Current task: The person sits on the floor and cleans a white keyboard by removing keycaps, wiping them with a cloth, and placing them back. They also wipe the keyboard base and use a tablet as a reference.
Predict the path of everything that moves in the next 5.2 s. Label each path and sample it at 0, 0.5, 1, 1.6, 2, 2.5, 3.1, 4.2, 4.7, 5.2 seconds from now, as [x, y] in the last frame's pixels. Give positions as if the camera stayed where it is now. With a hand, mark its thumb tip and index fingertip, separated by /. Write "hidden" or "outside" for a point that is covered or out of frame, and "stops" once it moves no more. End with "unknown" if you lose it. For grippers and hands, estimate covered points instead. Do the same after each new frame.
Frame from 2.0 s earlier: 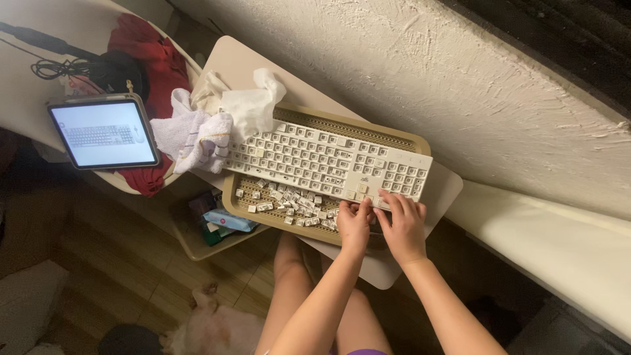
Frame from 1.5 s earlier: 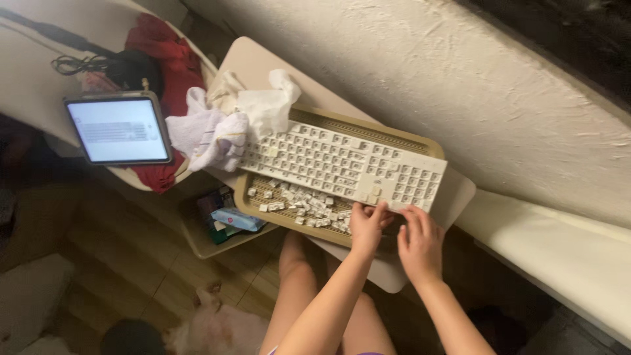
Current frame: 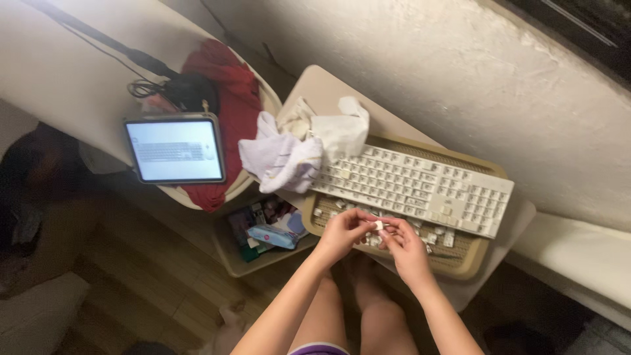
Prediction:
small white keycap: [379, 226] [318, 187] [295, 162] [304, 152] hidden hidden hidden [302, 168] [297, 169] hidden
white wet wipe: [341, 131] [341, 131] [345, 130] [320, 161] [324, 168] [321, 160] [323, 165] [321, 184] [312, 177] [307, 172]
left hand: [372, 225]/[372, 223] [314, 195]/[318, 182] [292, 168]/[295, 157] [304, 163]/[304, 146] [302, 168]/[297, 153] [302, 175]/[296, 157] [302, 174]/[294, 158] [300, 178]/[295, 164] stops
right hand: [382, 233]/[380, 221] [325, 194]/[323, 186] [354, 137]/[371, 135] [343, 144]/[330, 145] [321, 159]/[319, 164] [317, 166]/[318, 166] [320, 165]/[322, 170] [320, 163]/[316, 175] [308, 161]/[308, 174] [304, 171]/[317, 184]

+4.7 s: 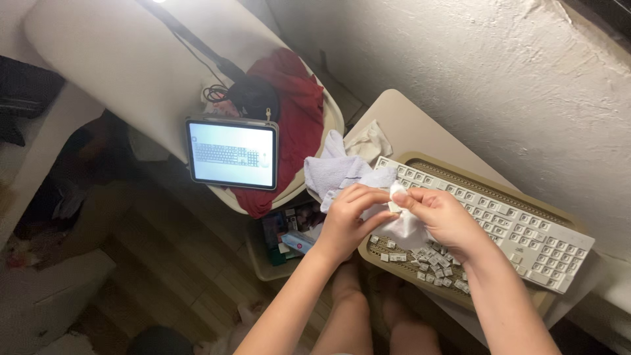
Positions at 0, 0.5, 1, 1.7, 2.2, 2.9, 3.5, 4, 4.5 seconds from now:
small white keycap: [394, 206] hidden hidden [388, 200] [368, 196] [348, 196] hidden hidden hidden
white wet wipe: [403, 215] [399, 210] [402, 210] [460, 159] [423, 149] [436, 162] stops
left hand: [393, 218]/[388, 200] [395, 217]/[392, 200] [402, 216]/[400, 197] [391, 209]/[390, 195] [369, 203]/[369, 186] [350, 204]/[351, 191] [355, 195]/[366, 186] [352, 195]/[364, 187] [352, 196]/[366, 191]
right hand: [400, 196]/[391, 207] [393, 206]/[401, 220] [396, 206]/[397, 213] [457, 169]/[464, 171] [430, 172]/[441, 163] [382, 202]/[384, 195] [363, 197]/[373, 185] [367, 196]/[366, 191] [364, 200]/[372, 199]

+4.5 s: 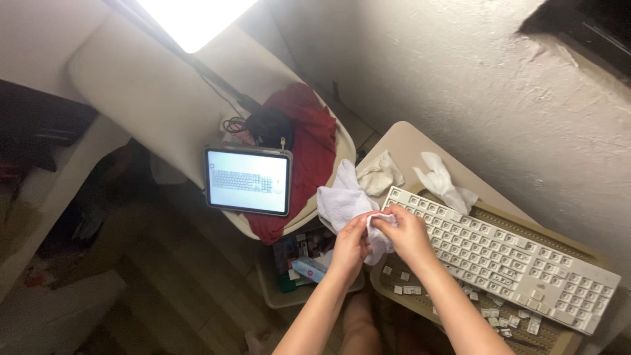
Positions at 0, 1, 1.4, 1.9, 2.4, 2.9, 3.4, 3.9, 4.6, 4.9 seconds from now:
small white keycap: hidden hidden [335, 225] [398, 260] [404, 252] [405, 246] hidden hidden hidden hidden
left hand: [364, 219]/[378, 214] [368, 227]/[377, 220] [332, 224]/[338, 219] [393, 261]/[393, 259] [392, 251]/[392, 252] [391, 247]/[396, 248] [396, 249]/[403, 248] [397, 247]/[403, 244] [395, 241]/[401, 244] [394, 241]/[399, 244]
right hand: [377, 222]/[384, 222] [378, 229]/[380, 228] [376, 216]/[371, 207] [418, 252]/[417, 246] [412, 260]/[417, 254] [412, 251]/[416, 246] [411, 250]/[416, 245] [410, 249]/[412, 244] [426, 265]/[420, 246] [450, 311]/[445, 293]

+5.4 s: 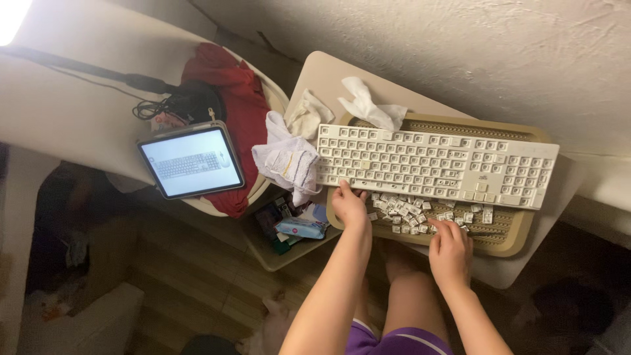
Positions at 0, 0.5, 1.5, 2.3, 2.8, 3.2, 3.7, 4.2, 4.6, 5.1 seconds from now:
white keyboard: [435, 166] [429, 163] [452, 161] [465, 130] [430, 158] [429, 168] [433, 161] stops
long white spacebar keycap: hidden hidden [487, 205] [490, 189] [528, 236] [461, 209] [434, 206] [422, 186] [405, 188] [391, 189]
left hand: [340, 180]/[350, 182] [333, 177]/[340, 179] [355, 179]/[347, 169] [352, 161]/[349, 152] [354, 180]/[355, 175] [358, 184]/[362, 184] [365, 204]/[372, 223] [429, 256]/[432, 234] [370, 178]/[378, 171] [358, 185]/[357, 178]
right hand: [438, 234]/[432, 220] [452, 240]/[447, 227] [432, 226]/[432, 210] [487, 195]/[495, 195] [511, 250]/[519, 248] [469, 213]/[450, 199] [441, 212]/[425, 200] [416, 197]/[416, 184] [405, 200]/[405, 179] [412, 200]/[413, 188]

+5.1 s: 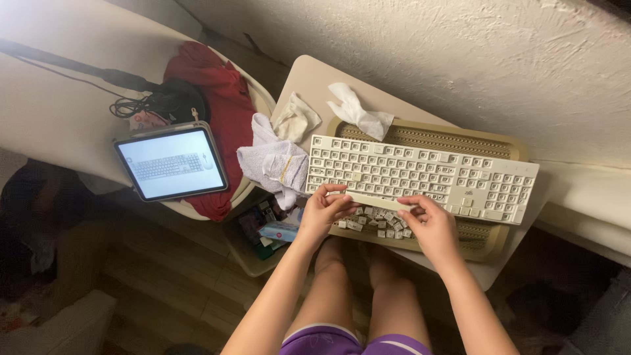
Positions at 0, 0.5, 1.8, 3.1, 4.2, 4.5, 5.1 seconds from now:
long white spacebar keycap: [378, 202] [372, 200] [368, 197] [367, 197] [366, 220] [364, 221] [368, 217]
left hand: [345, 197]/[344, 189] [345, 199]/[344, 193] [341, 199]/[338, 190] [340, 203]/[338, 189] [336, 220]/[334, 209] stops
right hand: [398, 214]/[399, 202] [396, 209]/[398, 201] [391, 205]/[394, 197] [389, 207]/[395, 199] [390, 230]/[393, 222] [387, 232]/[390, 222] [398, 229]/[395, 216]

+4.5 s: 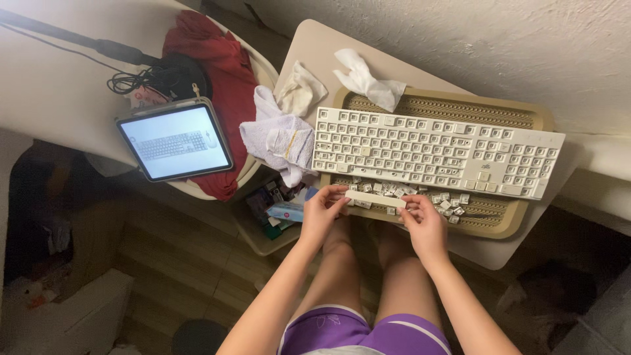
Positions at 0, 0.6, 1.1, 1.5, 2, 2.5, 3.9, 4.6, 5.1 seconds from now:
long white spacebar keycap: [376, 198] [379, 193] [381, 194] [379, 191] [365, 191] [368, 191] [384, 181] [384, 174] [387, 165]
left hand: [346, 199]/[345, 189] [346, 195]/[347, 185] [348, 196]/[348, 184] [348, 191]/[349, 182] [339, 190]/[337, 185] [342, 189]/[341, 185] [356, 181]/[354, 176] [358, 173]/[359, 165] [357, 165]/[356, 157]
right hand: [400, 208]/[403, 198] [412, 206]/[408, 192] [415, 207]/[413, 199] [413, 204]/[410, 197] [392, 175]/[398, 156] [386, 172]/[394, 156] [412, 186]/[415, 177] [407, 186]/[407, 178] [412, 171]/[415, 164]

